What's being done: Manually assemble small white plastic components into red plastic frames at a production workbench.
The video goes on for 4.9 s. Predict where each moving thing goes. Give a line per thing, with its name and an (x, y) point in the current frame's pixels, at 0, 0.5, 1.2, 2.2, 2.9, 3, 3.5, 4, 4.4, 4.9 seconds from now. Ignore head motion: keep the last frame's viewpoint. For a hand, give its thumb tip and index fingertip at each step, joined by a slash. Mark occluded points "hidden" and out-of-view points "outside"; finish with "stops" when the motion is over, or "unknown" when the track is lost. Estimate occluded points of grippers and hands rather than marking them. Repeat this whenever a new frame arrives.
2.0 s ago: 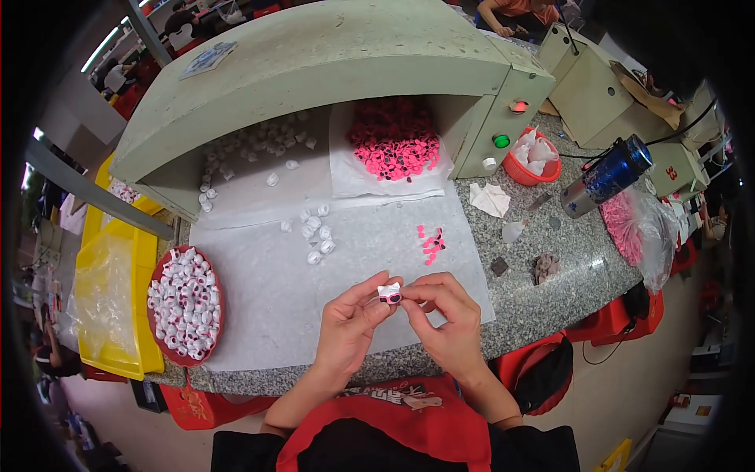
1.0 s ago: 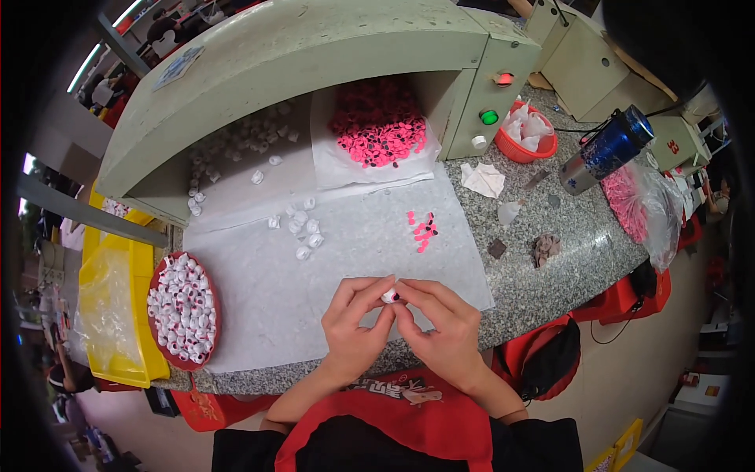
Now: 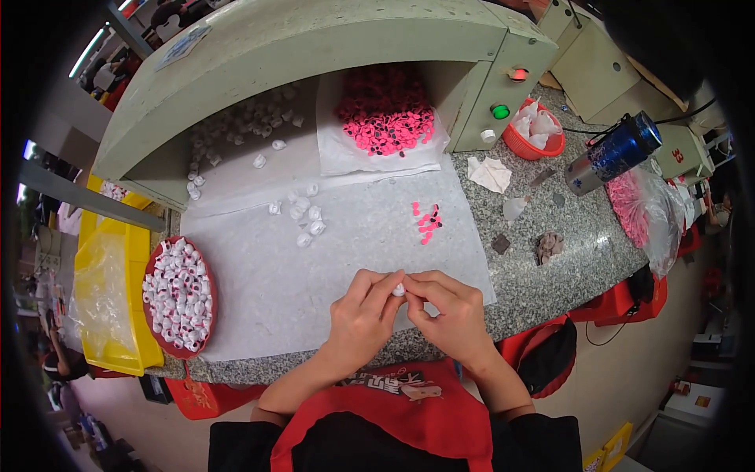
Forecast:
small white plastic toy head: (399, 289) (392, 289) (376, 270) (331, 288) (327, 290) (329, 289) stops
pink and black plastic insert: (402, 288) (403, 289) (561, 235) hidden hidden hidden (515, 195) stops
left hand: (395, 294)/(400, 273) (390, 294)/(394, 276) (379, 282)/(375, 259) (334, 290)/(330, 286) (329, 294)/(325, 286) (331, 293)/(327, 284) (331, 290)/(326, 282) stops
right hand: (417, 294)/(411, 282) (416, 290)/(409, 279) (566, 240)/(565, 237) (546, 155)/(546, 157) (542, 161)/(540, 157) (543, 160)/(537, 154) (554, 155)/(553, 146) (545, 172)/(544, 161) (540, 165)/(536, 157) (531, 175)/(544, 165)

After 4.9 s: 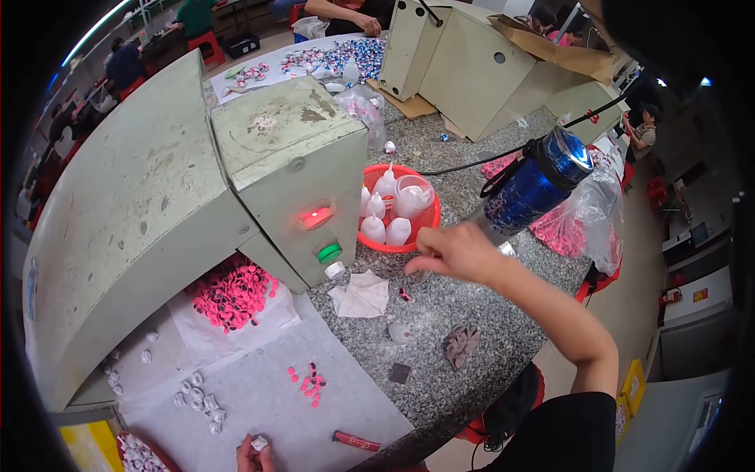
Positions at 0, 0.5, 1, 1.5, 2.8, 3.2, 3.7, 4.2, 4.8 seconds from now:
pink and black plastic insert: (405, 294) (465, 249) (386, 288) (433, 219) hidden hidden hidden hidden hidden
clear plastic bag of white and pink toy parts: (362, 118) (362, 118) (362, 118) (362, 118) (340, 121) stops
right hand: (415, 274)/(430, 250) (446, 228)/(454, 247) (387, 294)/(398, 286) (428, 192)/(420, 185) (354, 91)/(352, 94) (380, 108)/(385, 115) (379, 136)/(396, 126) (386, 104)/(380, 95) (384, 97)/(386, 99)

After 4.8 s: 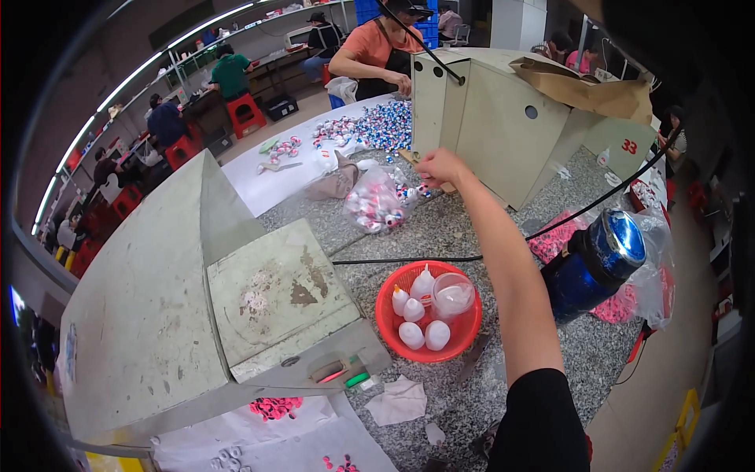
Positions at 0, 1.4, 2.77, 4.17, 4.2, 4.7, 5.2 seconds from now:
translucent needle-tip glue bottle: hidden hidden (404, 165) outside outside outside outside
clear plastic bag of white and pink toy parts: (380, 198) (376, 194) (355, 197) hidden hidden hidden hidden
right hand: (419, 169)/(421, 170) (384, 169)/(389, 170) (396, 140)/(415, 136) outside outside outside outside

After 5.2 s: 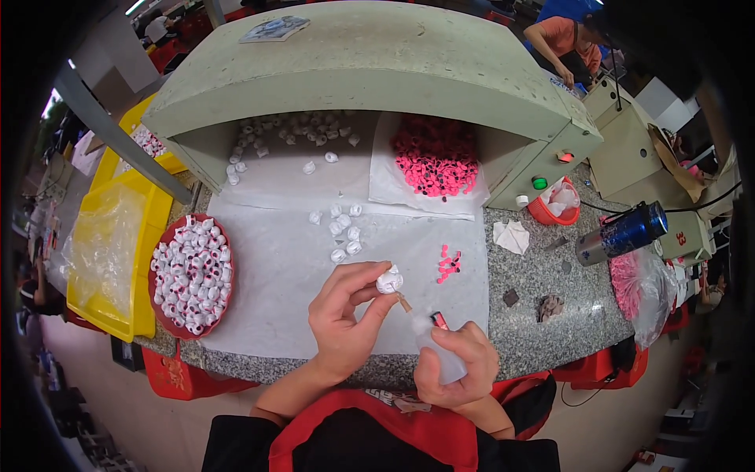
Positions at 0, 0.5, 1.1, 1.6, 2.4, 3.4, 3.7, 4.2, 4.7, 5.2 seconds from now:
small white plastic toy head: (389, 280) (394, 282) (393, 282) (339, 277) stops
translucent needle-tip glue bottle: (440, 353) (444, 354) (443, 359) (455, 314) (411, 336) (441, 358) (434, 361) (421, 365) (411, 343) (409, 367)
red lighter: (440, 322) (440, 322) (440, 322) (447, 327) (454, 331) stops
crumpled gray-brown rag: (550, 307) (550, 307) (550, 307) (550, 307) (550, 307) (473, 327) (541, 311) (512, 300) stops
left hand: (390, 295)/(384, 265) (392, 297)/(388, 266) (391, 297)/(388, 266) (353, 293)/(348, 267) (420, 317)/(431, 306) (463, 337)/(469, 342) (445, 345)/(448, 350) (436, 342)/(443, 344) (411, 320)/(416, 318) (421, 341)/(426, 345)
right hand: (431, 347)/(441, 328) (430, 346)/(447, 329) (439, 352)/(446, 332) (445, 323)/(454, 309) (455, 347)/(467, 328) (483, 337)/(478, 324) (526, 320)/(532, 307) (476, 382)/(477, 373) (437, 426)/(430, 418) (468, 399)/(460, 385)

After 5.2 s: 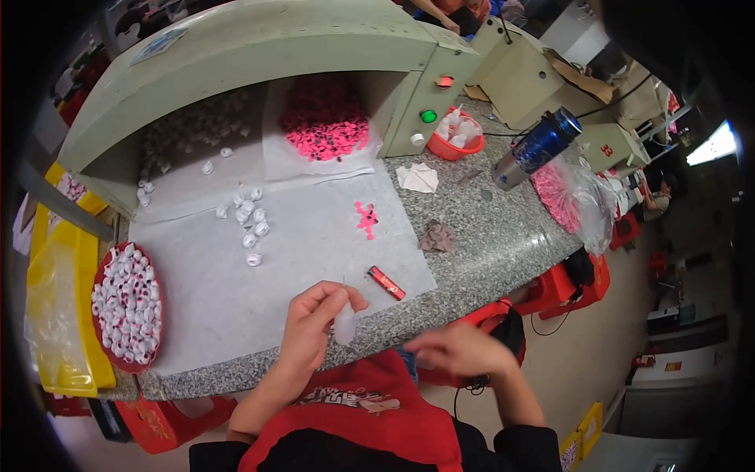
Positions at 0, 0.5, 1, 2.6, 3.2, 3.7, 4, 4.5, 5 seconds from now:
small white plastic toy head: (254, 258) (254, 258) (254, 258) (254, 258) (260, 254) (311, 237) (302, 228) stops
translucent needle-tip glue bottle: (344, 323) (379, 390) (394, 386) (376, 344) (369, 282) (408, 240) (391, 274) (366, 281) (359, 286)
flat metal blade: (470, 178) (477, 178) (400, 334) (455, 225) hidden hidden hidden hidden hidden
left hand: (347, 291)/(356, 296) (373, 355)/(390, 358) (382, 355)/(393, 356) (384, 332)/(379, 331) (265, 260)/(248, 248) (317, 252)/(308, 223) (307, 244)/(294, 212) (301, 245)/(288, 215) unknown
right hand: (427, 348)/(414, 336) (491, 182)/(481, 170) (428, 328)/(424, 320) (457, 260)/(462, 236) (367, 290)/(359, 276) (403, 246)/(406, 221) (372, 282)/(384, 242) (349, 284)/(356, 251) (341, 287)/(347, 253)

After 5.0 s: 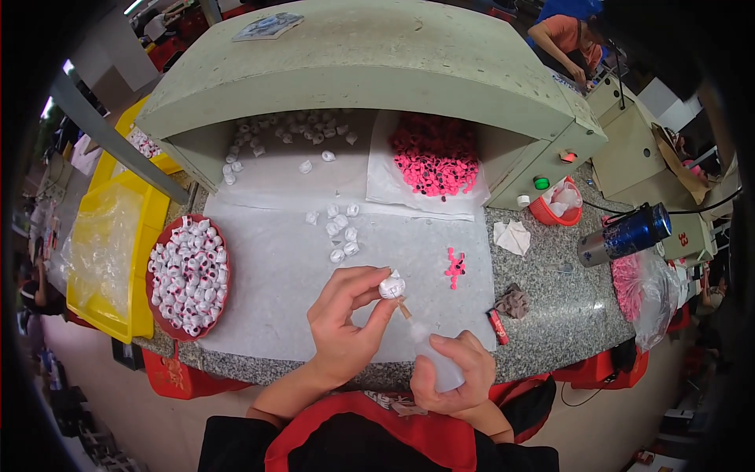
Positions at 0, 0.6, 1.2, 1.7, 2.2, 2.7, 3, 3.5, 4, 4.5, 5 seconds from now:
small white plastic toy head: (392, 285) (391, 286) (393, 290) (390, 292) (390, 287) (389, 297) (395, 292) (405, 309) (405, 314) (401, 315) (402, 303)
pink and black plastic insert: hidden hidden hidden hidden hidden hidden (419, 304) (409, 318) (406, 323) (405, 312) (404, 302)
translucent needle-tip glue bottle: (438, 361) (445, 362) (457, 361) (460, 361) (468, 340) (454, 255) (464, 310) (452, 319) (452, 332) (449, 336) (442, 321)
right hand: (419, 353)/(437, 333) (427, 355)/(443, 337) (439, 356)/(455, 335) (443, 354)/(458, 336) (455, 340)/(475, 305) (453, 257)/(457, 248) (430, 306)/(432, 296) (413, 322)/(420, 314) (414, 324)/(418, 310) (408, 329)/(414, 313) (409, 312)/(418, 298)

